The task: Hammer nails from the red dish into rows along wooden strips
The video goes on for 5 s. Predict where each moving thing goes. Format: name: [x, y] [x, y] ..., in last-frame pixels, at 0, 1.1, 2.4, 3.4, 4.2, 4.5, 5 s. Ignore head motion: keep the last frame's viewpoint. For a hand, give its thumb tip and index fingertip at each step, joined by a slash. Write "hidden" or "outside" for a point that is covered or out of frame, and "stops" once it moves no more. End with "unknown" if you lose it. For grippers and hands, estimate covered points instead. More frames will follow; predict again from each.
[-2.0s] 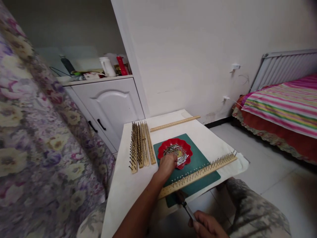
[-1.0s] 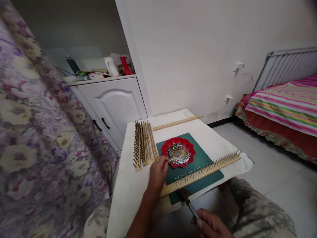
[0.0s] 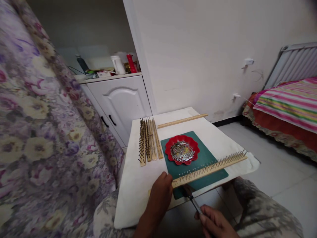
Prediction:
claw hammer with metal shaft: [196, 205] [195, 204] [196, 205] [196, 205] [196, 203] [186, 189] [184, 187]
left hand: [168, 184]/[172, 187] [168, 183]/[172, 184] [172, 181]/[176, 183] [175, 177]/[177, 182] stops
right hand: [199, 214]/[200, 225] [198, 214]/[200, 224] [197, 214]/[200, 225] [197, 213]/[200, 224] [198, 212]/[198, 221] [187, 195]/[188, 206] [184, 194]/[188, 205]

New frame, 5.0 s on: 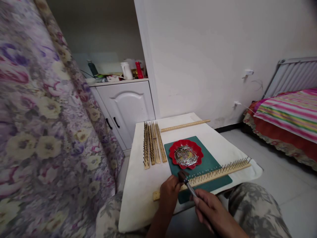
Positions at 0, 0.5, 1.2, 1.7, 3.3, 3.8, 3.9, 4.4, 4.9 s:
claw hammer with metal shaft: [191, 190] [191, 189] [190, 191] [195, 189] hidden hidden hidden [202, 209] [202, 213]
small steel nail: hidden hidden hidden hidden hidden hidden [187, 156] [175, 165] [184, 197]
left hand: [180, 182]/[181, 188] [180, 183]/[183, 186] [180, 184]/[182, 187] [180, 184]/[181, 187] [185, 160]/[187, 161] [186, 160]/[187, 160] [185, 159]/[187, 159] [178, 164]/[175, 164] [185, 196]/[182, 197]

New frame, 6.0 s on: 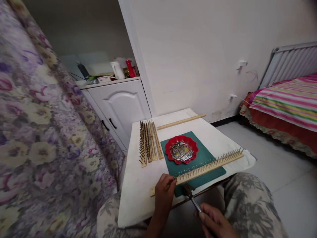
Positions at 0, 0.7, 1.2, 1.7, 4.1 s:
claw hammer with metal shaft: [196, 205] [196, 205] [196, 204] [187, 187] hidden
left hand: [175, 180]/[176, 184] [175, 180]/[177, 184] [175, 181]/[177, 184] [174, 182]/[177, 186] [171, 161]/[173, 162]
right hand: [198, 212]/[200, 222] [198, 212]/[201, 221] [198, 211]/[200, 222] [189, 193]/[191, 205] unknown

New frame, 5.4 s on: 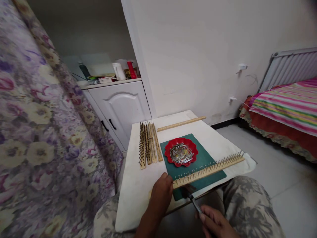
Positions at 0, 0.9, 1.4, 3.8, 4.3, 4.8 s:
claw hammer with metal shaft: [196, 206] [195, 206] [187, 193] hidden hidden [205, 200]
long wooden strip studded with nails: [199, 176] [207, 170] stops
left hand: [169, 183]/[172, 186] [173, 182]/[174, 185] [173, 183]/[173, 187] [181, 160]/[183, 160] [181, 159]/[182, 159] [173, 166]/[176, 167]
right hand: [198, 213]/[200, 224] [198, 214]/[198, 224] [189, 200]/[189, 208] unknown

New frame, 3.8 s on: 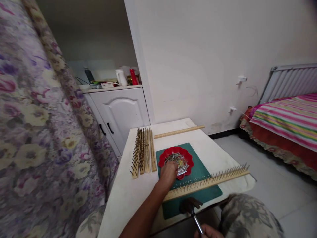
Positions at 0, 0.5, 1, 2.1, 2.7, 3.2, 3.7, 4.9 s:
claw hammer with metal shaft: hidden hidden [198, 223] [199, 223] [198, 223] [192, 210] [186, 205] hidden
small steel nail: hidden hidden [169, 177] [174, 192] [176, 193] [177, 192] [176, 193] hidden
left hand: [176, 172]/[178, 172] [175, 171]/[177, 171] [165, 179]/[169, 180] [172, 196]/[175, 199] [175, 194]/[175, 199] [175, 194]/[176, 199] [174, 195]/[175, 201] [181, 173]/[183, 173]

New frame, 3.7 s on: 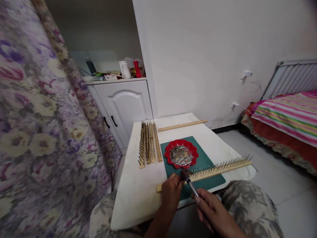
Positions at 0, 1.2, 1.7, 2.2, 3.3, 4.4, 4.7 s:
claw hammer with metal shaft: [194, 189] hidden hidden hidden [202, 201] stops
small steel nail: hidden hidden hidden [178, 157] hidden [177, 178] [178, 178]
left hand: [180, 182]/[181, 187] [186, 163]/[188, 163] [183, 159]/[184, 160] [179, 159]/[178, 157] [165, 186]/[168, 188] [177, 176]/[178, 180] [178, 176]/[179, 181]

